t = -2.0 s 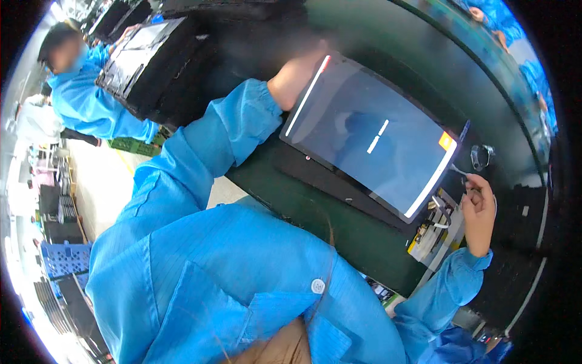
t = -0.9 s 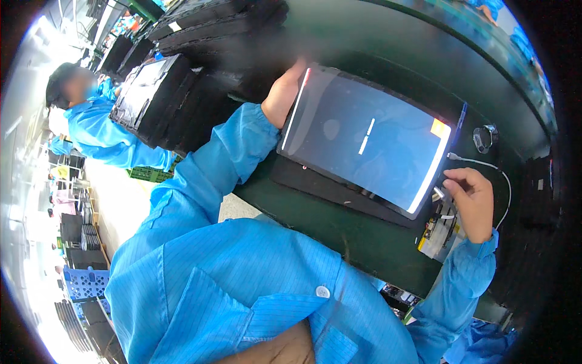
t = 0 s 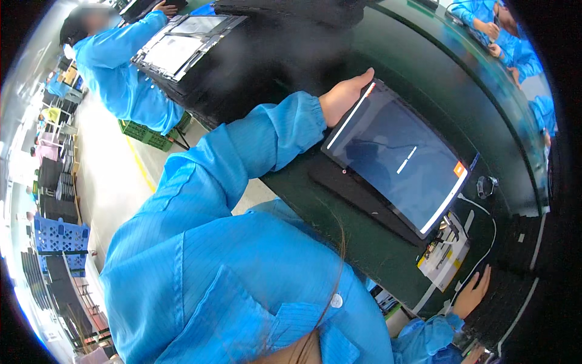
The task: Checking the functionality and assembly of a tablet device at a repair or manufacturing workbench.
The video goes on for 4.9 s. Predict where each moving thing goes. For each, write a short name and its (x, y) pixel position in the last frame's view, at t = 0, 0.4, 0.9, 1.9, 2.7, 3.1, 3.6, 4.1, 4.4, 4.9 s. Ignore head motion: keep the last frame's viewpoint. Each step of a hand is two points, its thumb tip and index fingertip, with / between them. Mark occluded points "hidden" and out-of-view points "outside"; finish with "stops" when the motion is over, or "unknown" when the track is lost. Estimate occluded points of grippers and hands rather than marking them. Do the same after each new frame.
left hand: (370, 72)/(388, 100) (376, 74)/(392, 103) (370, 73)/(387, 100) (360, 67)/(378, 93) (362, 69)/(381, 95) (367, 69)/(387, 96) (374, 73)/(390, 101) (378, 73)/(393, 99) stops
right hand: (480, 273)/(488, 265) (482, 256)/(493, 243) (449, 214)/(454, 208) (451, 208)/(448, 210) (449, 209)/(446, 211) (448, 206)/(447, 207) (488, 252)/(493, 247) (481, 270)/(487, 268) (485, 267)/(496, 263) (468, 222)/(487, 203)

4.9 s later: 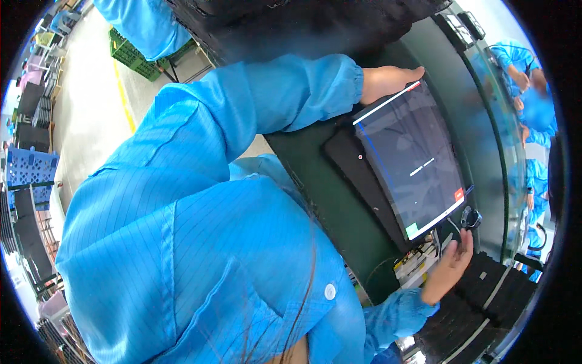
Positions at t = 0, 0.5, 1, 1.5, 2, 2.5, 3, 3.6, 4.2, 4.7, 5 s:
tablet with lit test screen: (411, 159) (409, 161) (412, 163) (408, 159) (410, 159) (403, 154) stops
white charging cable: (455, 227) (455, 227) (455, 227) (456, 230) (447, 228) (462, 253) (464, 258) (467, 258) stops
left hand: (419, 73)/(423, 102) (421, 71)/(419, 99) (429, 77)/(423, 100) (424, 71)/(421, 98) (417, 72)/(419, 100) (402, 62)/(405, 90) (401, 62)/(408, 92) (402, 61)/(411, 92) (402, 61)/(409, 91) (404, 62)/(410, 96) (406, 63)/(413, 97)
right hand: (448, 242)/(468, 233) (434, 229)/(440, 226) (430, 238)/(430, 237) (455, 228)/(451, 226) (448, 232)/(453, 225) (443, 228)/(446, 222) (434, 231)/(438, 225) (432, 231)/(435, 225) (432, 226)/(439, 219) (430, 225)/(437, 220) (428, 223)/(437, 218)

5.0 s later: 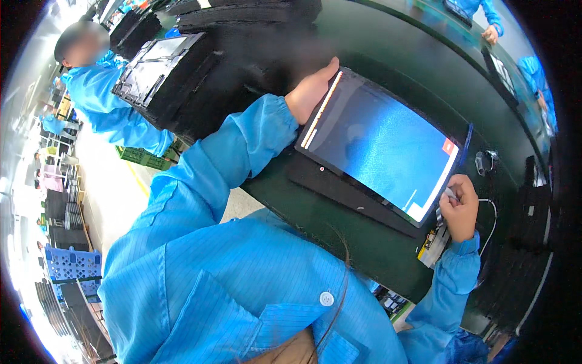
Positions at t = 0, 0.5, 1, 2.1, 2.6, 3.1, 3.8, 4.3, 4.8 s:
tablet with lit test screen: (378, 145) (381, 143) (378, 144) (380, 145) (382, 145) (368, 145) (366, 171) (373, 134) (392, 96)
black foam pad: (346, 194) (346, 194) (346, 194) (346, 194) (346, 194) (346, 194) (346, 194) (393, 174) (412, 133)
left hand: (333, 62)/(357, 87) (336, 60)/(358, 86) (336, 62)/(353, 85) (335, 60)/(355, 83) (339, 59)/(363, 84) (350, 117)/(372, 91) (315, 153)/(329, 142) (381, 170)/(394, 163) (406, 132)/(416, 123)
right hand: (443, 196)/(448, 185) (434, 207)/(481, 159) (457, 221)/(456, 221) (439, 234)/(452, 229) (442, 222)/(448, 215) (463, 225)/(469, 218) (461, 206)/(473, 172) (480, 125)/(472, 111) (468, 117)/(464, 125)

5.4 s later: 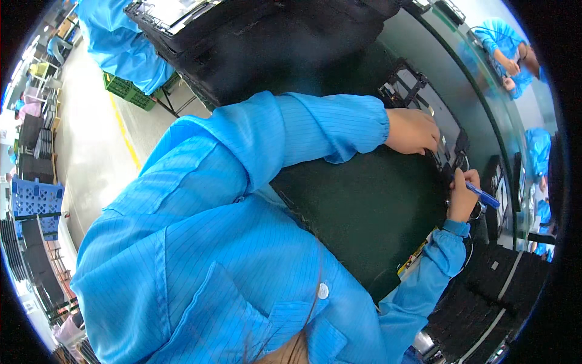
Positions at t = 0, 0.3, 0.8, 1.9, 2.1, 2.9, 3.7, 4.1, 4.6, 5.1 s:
tablet with lit test screen: (427, 118) (432, 114) (448, 75) (408, 26) stops
tablet with dark film-covered screen: (177, 11) (177, 11) (177, 11) (177, 11) outside outside (373, 175) (384, 210) (377, 216) (355, 245)
blue pen: (479, 193) (483, 201) (455, 186) (456, 177) stops
black foam pad: (427, 157) (432, 150) (448, 96) (396, 37) stops
black foam pad: hidden hidden hidden hidden hidden (262, 15) (337, 100) (338, 138) (395, 135) (395, 135)
left hand: (422, 154)/(433, 151) (424, 145)/(435, 143) (442, 94)/(444, 92) outside outside outside (288, 115)/(306, 101) (318, 117)/(315, 117) (325, 221)/(341, 221) (312, 235)/(338, 233)
right hand: (459, 167)/(460, 179) (467, 166)/(468, 176) (462, 192)/(467, 184) (466, 174)/(496, 164) (405, 136)/(440, 99) (208, 16)/(248, 33) (417, 252)/(418, 233) (432, 273)/(432, 258) (426, 266)/(443, 246) (402, 289)/(440, 234)

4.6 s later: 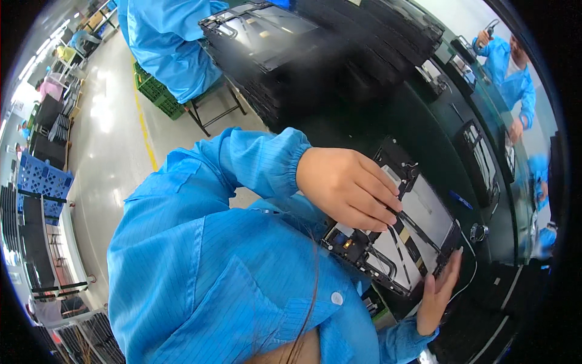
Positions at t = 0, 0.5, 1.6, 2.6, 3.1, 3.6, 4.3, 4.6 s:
tablet with dark film-covered screen: (400, 227) (383, 249) (380, 213) (385, 180) stops
left hand: (369, 223)/(381, 223) (361, 232)/(378, 232) (378, 165)/(363, 147) (410, 256)/(425, 248) (428, 267)/(431, 263) (418, 261)/(417, 259) stops
right hand: (437, 272)/(450, 257) (420, 288)/(449, 243) (452, 287)/(456, 287) (440, 268)/(434, 267) (436, 269)/(436, 271) (433, 266)/(435, 267) (427, 268)/(433, 268) (427, 268)/(434, 269)

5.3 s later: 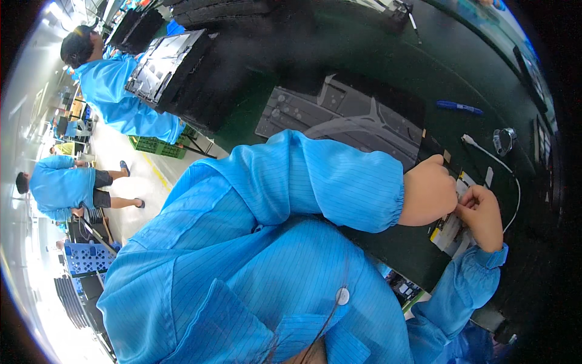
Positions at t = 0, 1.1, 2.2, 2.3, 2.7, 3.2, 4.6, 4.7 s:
tablet with dark film-covered screen: (344, 124) (374, 149) (356, 118) (356, 118) (356, 118) (356, 118) (359, 146) (355, 145)
left hand: (436, 208)/(432, 203) (408, 130)/(421, 94) (450, 197)/(453, 192) (445, 192)/(447, 189) (442, 195)/(444, 193) (438, 194)/(436, 190) (322, 102)/(324, 75) (308, 102)/(310, 76)
right hand: (454, 208)/(464, 208) (457, 189)/(466, 176) (463, 198)/(464, 199) (458, 199)/(462, 200) (459, 198)/(464, 199) (461, 199)/(466, 200) (483, 196)/(483, 193) (483, 192)/(483, 190)

